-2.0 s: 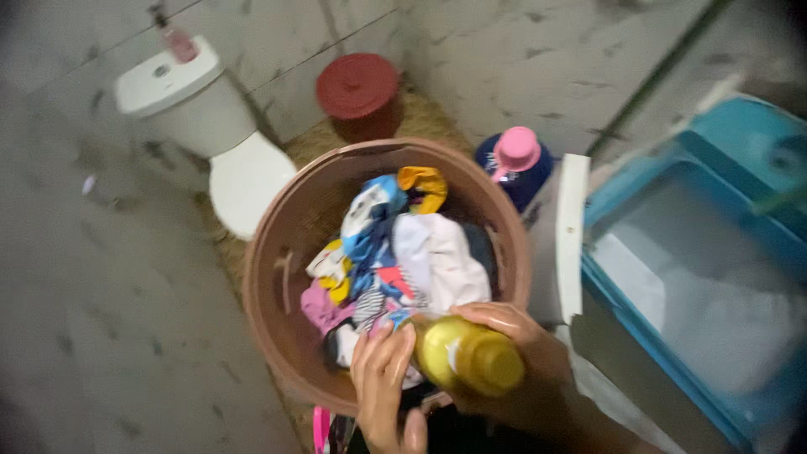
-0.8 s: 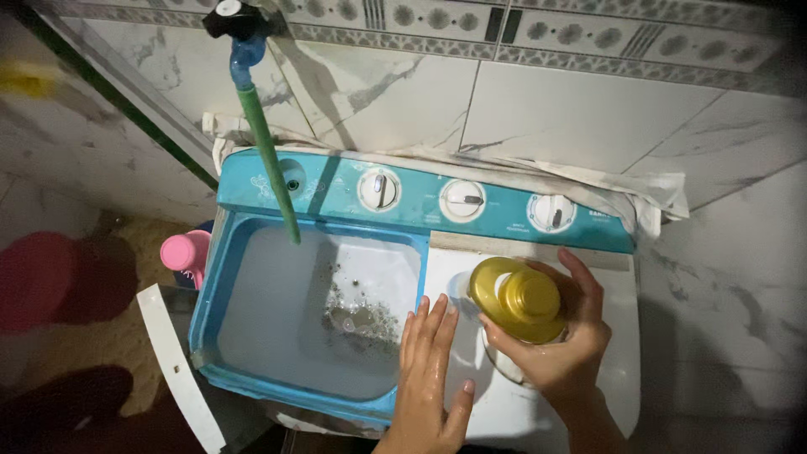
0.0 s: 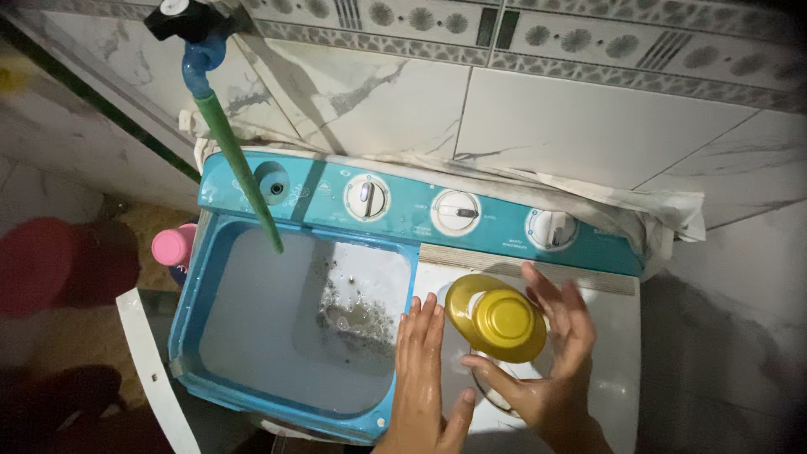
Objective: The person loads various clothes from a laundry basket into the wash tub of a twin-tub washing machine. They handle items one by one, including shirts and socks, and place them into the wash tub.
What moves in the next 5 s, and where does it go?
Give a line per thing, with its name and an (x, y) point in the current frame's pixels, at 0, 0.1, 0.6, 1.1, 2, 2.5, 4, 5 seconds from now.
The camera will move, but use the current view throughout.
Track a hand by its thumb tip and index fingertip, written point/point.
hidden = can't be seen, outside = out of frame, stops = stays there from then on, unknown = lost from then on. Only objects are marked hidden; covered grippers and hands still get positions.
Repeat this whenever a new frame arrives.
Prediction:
left hand: (470, 384)/(433, 307) (469, 384)/(430, 305) (434, 410)/(410, 336) outside outside outside outside outside
right hand: (469, 360)/(564, 283) (472, 364)/(566, 293) (504, 413)/(560, 415) outside outside outside outside/(79, 453) outside

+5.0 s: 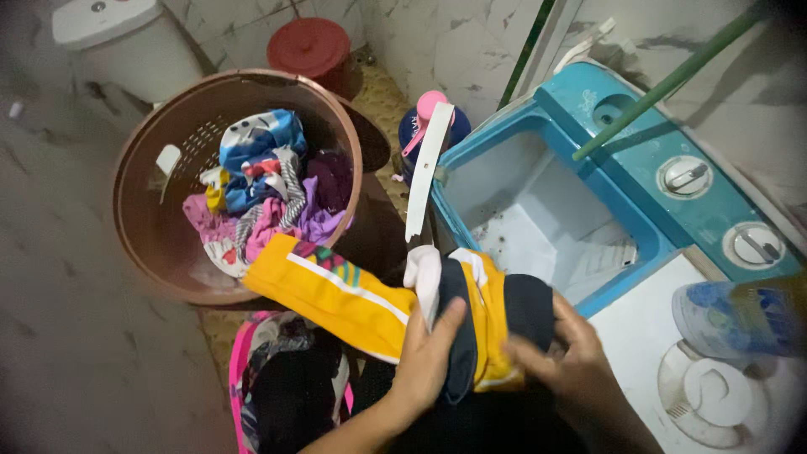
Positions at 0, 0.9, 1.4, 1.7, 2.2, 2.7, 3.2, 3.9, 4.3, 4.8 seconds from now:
yellow and navy jacket with white lining: (460, 322) (407, 330) (381, 307) (399, 304) (434, 301) (441, 309) (377, 295) (347, 298) (404, 321) (672, 203)
left hand: (454, 308)/(455, 287) (434, 305)/(427, 290) (384, 247)/(385, 245) (335, 242)/(330, 231) (356, 284)/(340, 246) (383, 299)/(389, 286) (357, 275)/(366, 258) (305, 271)/(308, 265) (389, 375)/(377, 279) (495, 308)/(518, 277)
right hand: (519, 341)/(523, 298) (450, 326)/(445, 285) (453, 333)/(450, 314) (495, 322)/(498, 307) (536, 300)/(529, 276) (503, 334)/(514, 315) (420, 372)/(407, 355) (459, 360)/(463, 328) (434, 329)/(446, 289) (749, 230)/(801, 191)

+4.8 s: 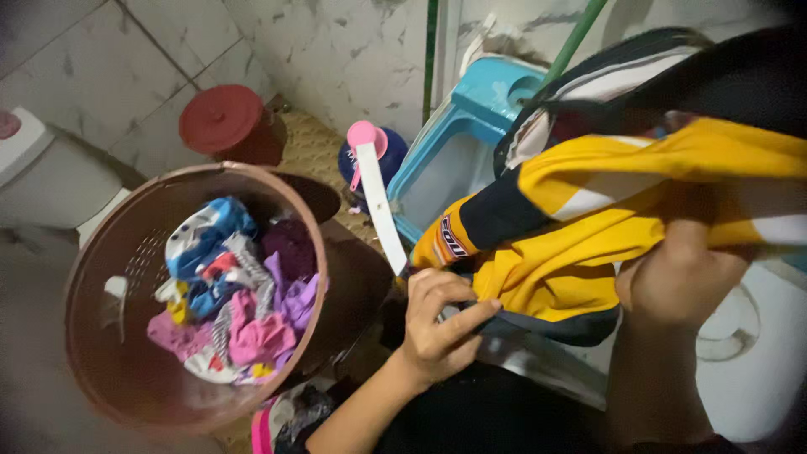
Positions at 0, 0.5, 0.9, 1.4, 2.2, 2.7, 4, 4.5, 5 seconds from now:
yellow and navy jacket with white lining: (605, 208) (614, 184) (538, 232) (448, 233) stops
small pink garment: (258, 334) (258, 334) (258, 334) (258, 334) (280, 317) (293, 313) (516, 235) (455, 213) (455, 213)
left hand: (487, 335)/(497, 304) (465, 266)/(475, 248) (486, 267)/(485, 234) (427, 284)/(416, 245) (210, 341)/(194, 319) (202, 331)/(186, 306) (470, 237)/(459, 226) (429, 296)/(423, 257) (269, 340)/(257, 322)
right hand: (675, 205)/(703, 162) (684, 154)/(702, 134) (533, 263)/(541, 253) (462, 293)/(469, 244) (297, 298)/(263, 293) (268, 302)/(268, 288) (560, 254)/(562, 247) (453, 297)/(458, 259) (304, 302)/(288, 291)

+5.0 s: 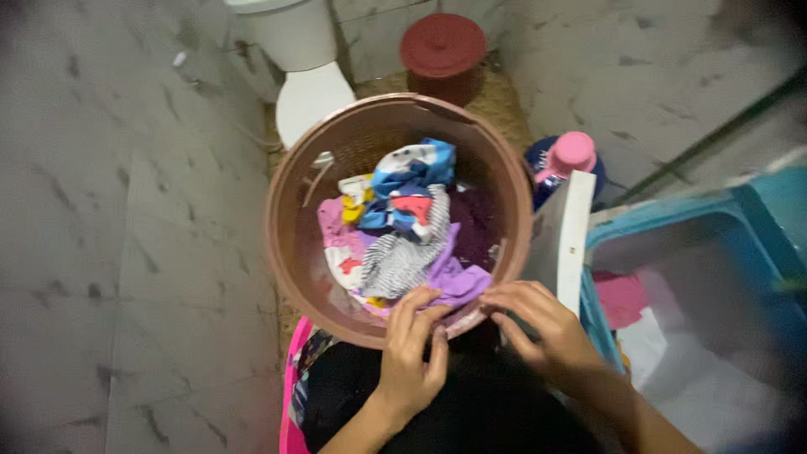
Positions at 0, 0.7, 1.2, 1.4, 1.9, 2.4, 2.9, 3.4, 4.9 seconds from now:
black and white striped shorts: (401, 259) (402, 255) (550, 303) (618, 347) (646, 426) (700, 424) (731, 425) (797, 375) (724, 400)
left hand: (440, 329)/(444, 308) (385, 297)/(338, 255) (483, 294)/(483, 258) (536, 302)/(540, 268) (655, 361)/(645, 349) (778, 381)/(713, 323) (759, 359)/(768, 292) outside/(769, 408) (717, 390)/(700, 340)
right hand: (494, 319)/(487, 298) (437, 275)/(447, 247) (617, 323)/(643, 303) (672, 406)/(725, 383) outside outside outside outside outside

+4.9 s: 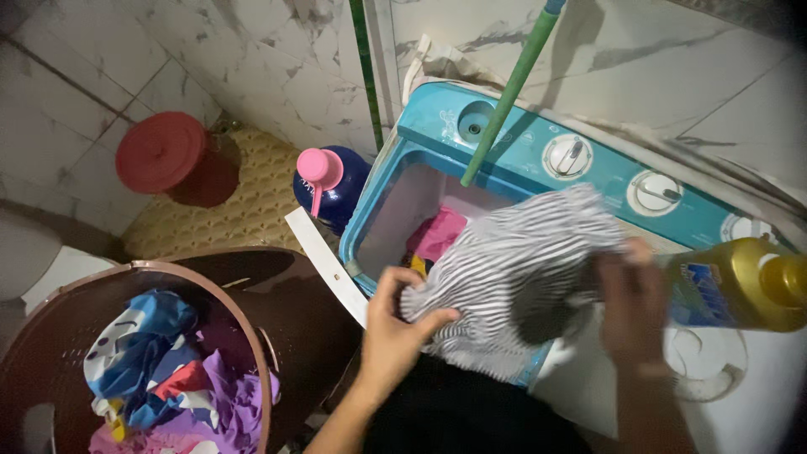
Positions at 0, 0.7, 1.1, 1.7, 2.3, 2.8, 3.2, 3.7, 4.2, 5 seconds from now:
black and white striped shorts: (517, 280) (495, 251) (420, 277) stops
purple printed shirt: (230, 404) (230, 404) (230, 404) (230, 404) (223, 416) (290, 347) (271, 357) (419, 373) (382, 372) (383, 356)
left hand: (454, 316)/(420, 290) (450, 311)/(439, 278) (431, 348)/(414, 305) (293, 417)/(262, 393) outside/(150, 450) (205, 429)/(186, 393) (190, 388)/(197, 328) (362, 405)/(354, 342) (384, 375)/(370, 324) (361, 358)/(373, 343)
right hand: (600, 258)/(599, 257) (527, 294)/(543, 282) (455, 351)/(462, 310) (316, 385)/(296, 362) (252, 419)/(241, 411) (292, 319)/(299, 294) (302, 441)/(338, 320) (472, 319)/(465, 308) (419, 377)/(407, 338) (421, 338)/(401, 311)

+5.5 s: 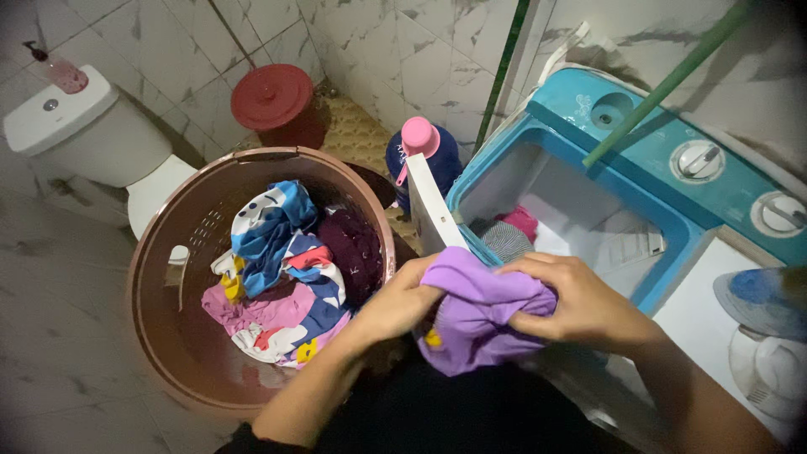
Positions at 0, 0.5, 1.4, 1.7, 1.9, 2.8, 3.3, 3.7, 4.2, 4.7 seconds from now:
purple printed shirt: (482, 309) (489, 305) (476, 285) (559, 287) (561, 286) (502, 296) (447, 255) (490, 313) (504, 329) (532, 331)
left hand: (451, 279)/(468, 275) (459, 290)/(470, 272) (476, 279)/(491, 265) (437, 308)/(436, 267) (420, 286)/(424, 261) (483, 310)/(464, 242) (455, 266)/(470, 247) (436, 292)/(405, 250) (481, 315)/(474, 290) (505, 296)/(485, 285)
right hand: (518, 321)/(505, 284) (512, 300)/(493, 268) (518, 297)/(523, 268) (702, 265)/(700, 246) (712, 242)/(713, 229) (537, 279)/(529, 271) (478, 324)/(486, 299) (551, 313)/(538, 287) (528, 343)/(525, 327) (541, 300)/(529, 289)

